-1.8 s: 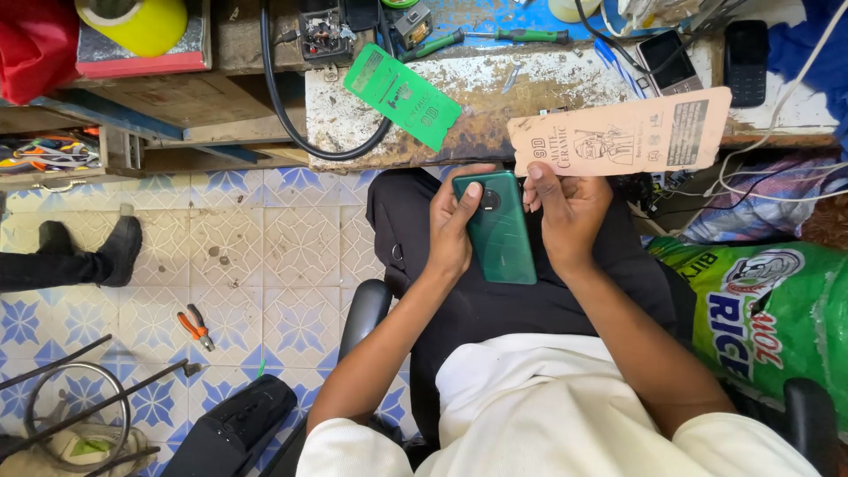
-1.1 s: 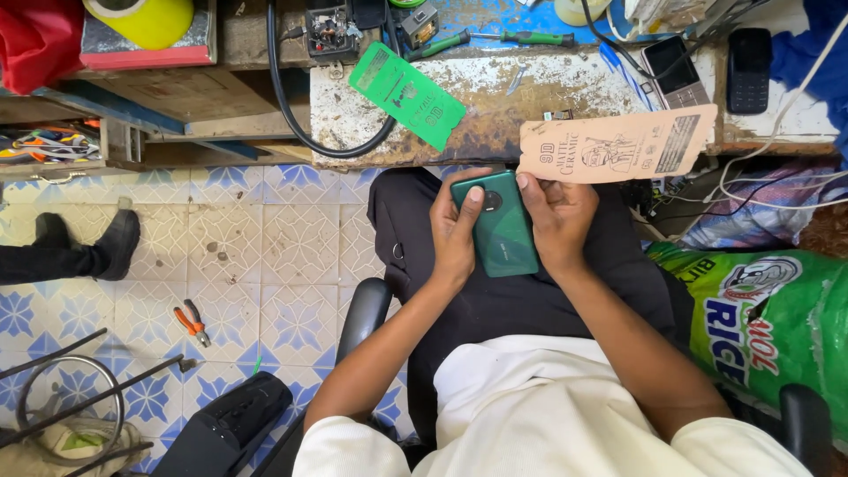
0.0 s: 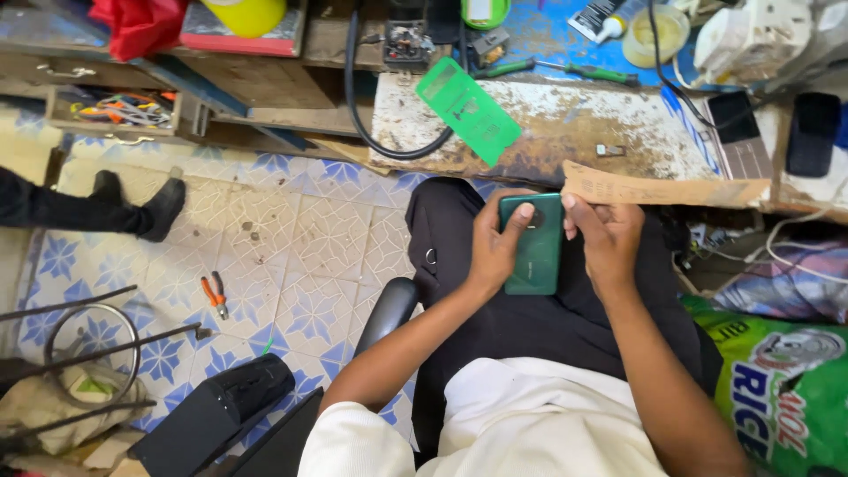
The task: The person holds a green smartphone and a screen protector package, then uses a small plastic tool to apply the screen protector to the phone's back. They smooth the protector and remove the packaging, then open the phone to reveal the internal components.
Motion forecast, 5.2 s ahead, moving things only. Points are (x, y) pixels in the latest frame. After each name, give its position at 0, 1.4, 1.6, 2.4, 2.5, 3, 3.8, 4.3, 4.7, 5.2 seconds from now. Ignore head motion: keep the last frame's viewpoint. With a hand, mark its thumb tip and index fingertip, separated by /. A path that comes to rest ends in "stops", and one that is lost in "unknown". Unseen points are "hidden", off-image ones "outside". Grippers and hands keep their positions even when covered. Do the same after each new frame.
pink screen protector package: (662, 189) (608, 193) (604, 192) (642, 174) (645, 192) (641, 205) (657, 214) (633, 236) (633, 224) (639, 223)
left hand: (530, 204)/(533, 188) (523, 203)/(526, 197) (525, 208)/(527, 205) (532, 203)/(536, 193) (524, 195)/(528, 186) (516, 199)/(522, 196) (516, 197)/(521, 188) (524, 198)/(529, 189) stops
right hand: (565, 193)/(568, 209) (564, 194)/(585, 219) (564, 191)/(583, 227) (570, 182)/(577, 177) (560, 181)/(567, 179) (564, 184)/(565, 210) (572, 185)/(568, 210) (558, 186)/(573, 177) (556, 190)/(571, 175) (568, 174)/(568, 198)

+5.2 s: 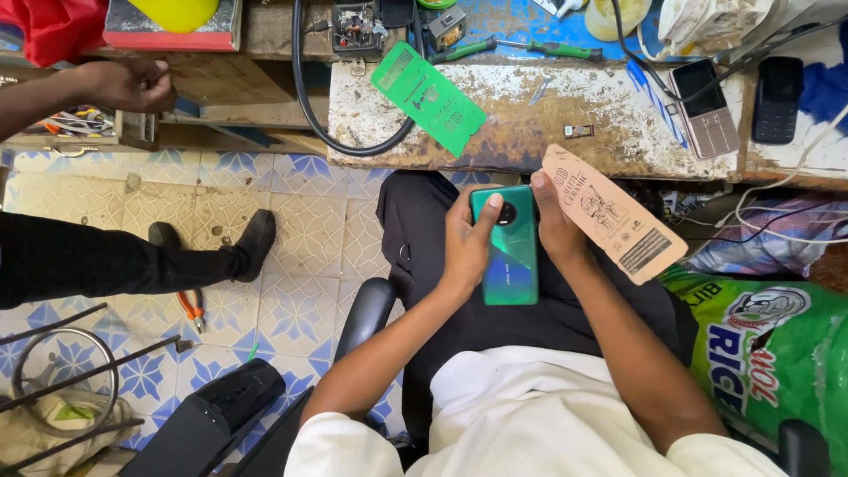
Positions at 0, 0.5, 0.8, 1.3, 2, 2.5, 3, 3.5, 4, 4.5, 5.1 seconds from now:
green smartphone: (509, 245) (498, 242) (502, 240) (503, 238) (498, 233) (488, 207) (476, 208) (486, 221) stops
pink screen protector package: (612, 213) (585, 211) (599, 169) (605, 192) (597, 182) (538, 138) stops
clear plastic bottle with white cap: hidden hidden hidden hidden (146, 246) (146, 246) (222, 225) (553, 153) (541, 163) (558, 168) (691, 119)
left hand: (497, 195)/(502, 184) (490, 188)/(498, 183) (488, 186)/(493, 179) (483, 185)/(489, 181) (480, 180)/(485, 177) (450, 166)/(452, 161) (454, 176)/(458, 190) stops
right hand: (537, 165)/(539, 189) (517, 169)/(530, 157) (537, 178)/(546, 160) (528, 177)/(548, 151) (519, 176)/(523, 194) (345, 263)/(326, 196) (265, 243)/(242, 192) (595, 182)/(593, 115) (575, 186)/(571, 132) (583, 195)/(579, 137) (661, 138)/(753, 112)

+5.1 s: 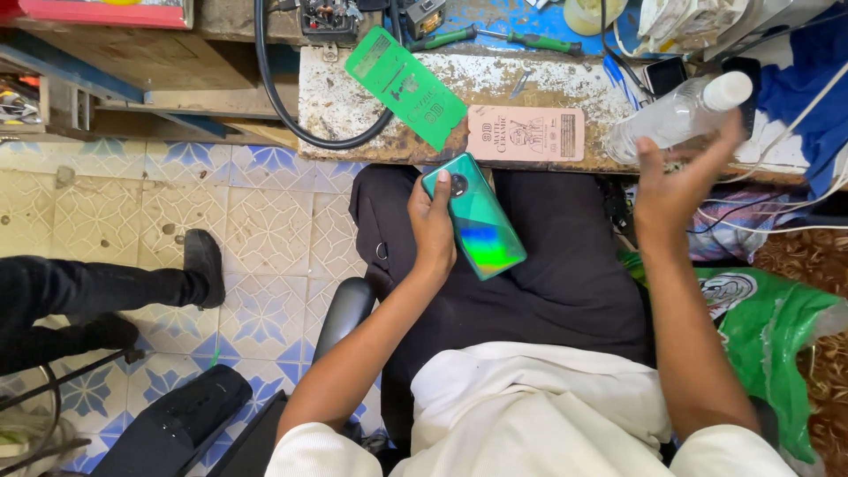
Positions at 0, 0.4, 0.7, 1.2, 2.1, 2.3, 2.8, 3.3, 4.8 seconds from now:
green smartphone: (477, 217) (477, 224) (471, 223) (467, 225) (467, 220) (475, 224) (465, 222) (461, 220) (483, 246)
pink screen protector package: (526, 134) (532, 146) (564, 150) (563, 161) (557, 160) (528, 177) (536, 187) (536, 209) (544, 252)
left hand: (441, 174)/(446, 187) (446, 174)/(452, 184) (453, 169)/(458, 176) (455, 170)/(458, 178) (444, 166)/(449, 176) (452, 171)/(456, 182) (442, 169)/(447, 178) (435, 167)/(440, 176) (507, 203)/(512, 202)
right hand: (648, 135)/(733, 111) (510, 166)/(482, 180) (498, 156)/(493, 176) (493, 157)/(505, 184) (495, 164)/(503, 192) (475, 176)/(483, 160) (483, 179)/(492, 153) (482, 204)/(487, 182) (516, 200)/(539, 230)

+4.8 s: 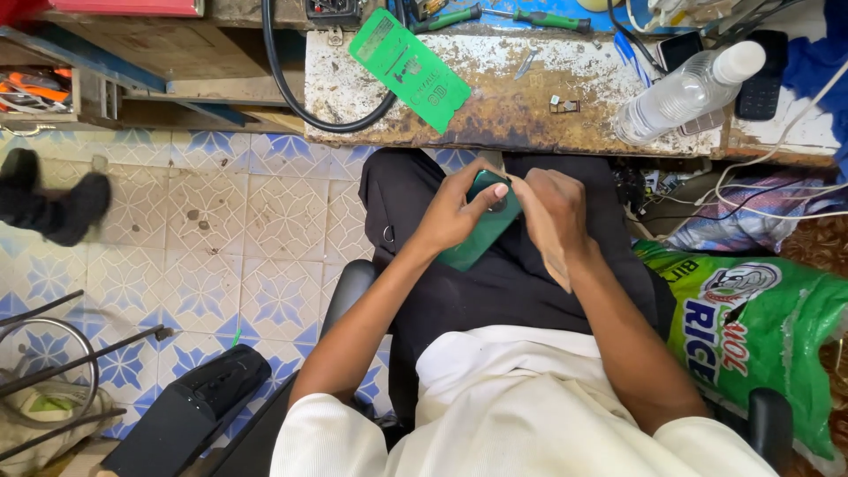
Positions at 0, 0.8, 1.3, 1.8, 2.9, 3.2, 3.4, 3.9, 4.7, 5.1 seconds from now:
green smartphone: (480, 225) (479, 232) (482, 238) (481, 240) (487, 257) (489, 257) (492, 255) (496, 253) (499, 261) (493, 264)
pink screen protector package: (542, 232) (572, 228) (585, 216) (629, 230) (640, 240) (628, 223) (617, 208) (624, 211) (602, 250) (603, 217)
left hand: (505, 182)/(510, 181) (508, 190)/(506, 193) (511, 192)/(511, 198) (507, 191)/(507, 196) (527, 213)/(523, 221) (533, 228)/(527, 218) (534, 226)/(523, 214) (539, 228)/(528, 214) (543, 245)/(532, 229) (538, 247)/(528, 227)
right hand: (515, 179)/(537, 210) (519, 195)/(536, 216) (533, 189)/(535, 208) (571, 214)/(551, 206) (602, 251)/(549, 244) (549, 238)/(540, 234) (538, 217)/(526, 216) (563, 240)/(568, 220) (549, 242)/(560, 242) (545, 240)/(566, 211)

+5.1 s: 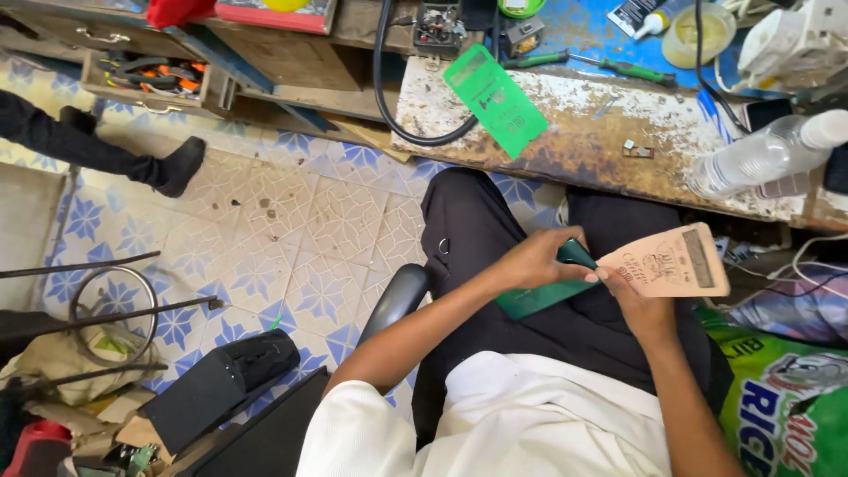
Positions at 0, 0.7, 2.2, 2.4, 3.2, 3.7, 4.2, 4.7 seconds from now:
green smartphone: (546, 285) (546, 292) (548, 294) (560, 288) (559, 267) (550, 262) stops
pink screen protector package: (665, 262) (614, 257) (603, 246) (629, 222) (579, 155) (574, 150) stops
clear plastic bottle with white cap: (766, 155) (766, 155) (766, 155) (766, 155) (780, 180) (647, 226) (648, 231) (674, 202)
left hand: (594, 276)/(587, 255) (592, 271)/(581, 255) (598, 268)/(586, 274) (610, 264)/(607, 265) (579, 222)/(584, 206) (574, 220)/(578, 198) stops
right hand: (599, 275)/(626, 250) (582, 257)/(593, 256) (589, 251)/(601, 265) (593, 237)/(608, 248) (726, 172)/(815, 141) (647, 257)/(655, 198) (653, 262)/(661, 204) (651, 234)/(679, 179)

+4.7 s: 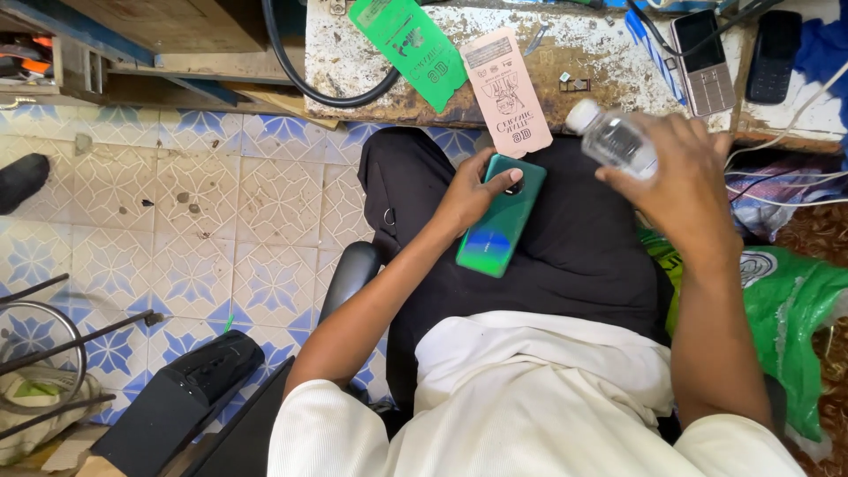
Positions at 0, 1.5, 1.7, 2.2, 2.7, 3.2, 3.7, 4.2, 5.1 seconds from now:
green smartphone: (501, 217) (497, 238) (500, 242) (492, 252) (495, 250) (496, 252) (505, 220) (442, 134) (461, 151)
pink screen protector package: (506, 93) (575, 167) (567, 168) (557, 169) (583, 167) (552, 177) (596, 167) (576, 152) (579, 191)
clear plastic bottle with white cap: (616, 139) (710, 76) stops
left hand: (517, 170)/(518, 154) (537, 207)/(534, 207) (543, 208)/(545, 202) (531, 230)/(525, 222) (524, 231)/(533, 224) (530, 241)/(539, 233) (494, 177)/(503, 166) (382, 123)/(460, 77) (418, 132)/(487, 99)
right hand: (598, 177)/(619, 114) (529, 201)/(559, 167) (527, 206)/(549, 171) (529, 196)/(539, 206) (547, 197)/(556, 214) (530, 201)/(536, 216) (577, 193)/(574, 216) (517, 187)/(506, 206) (515, 196)/(518, 217)

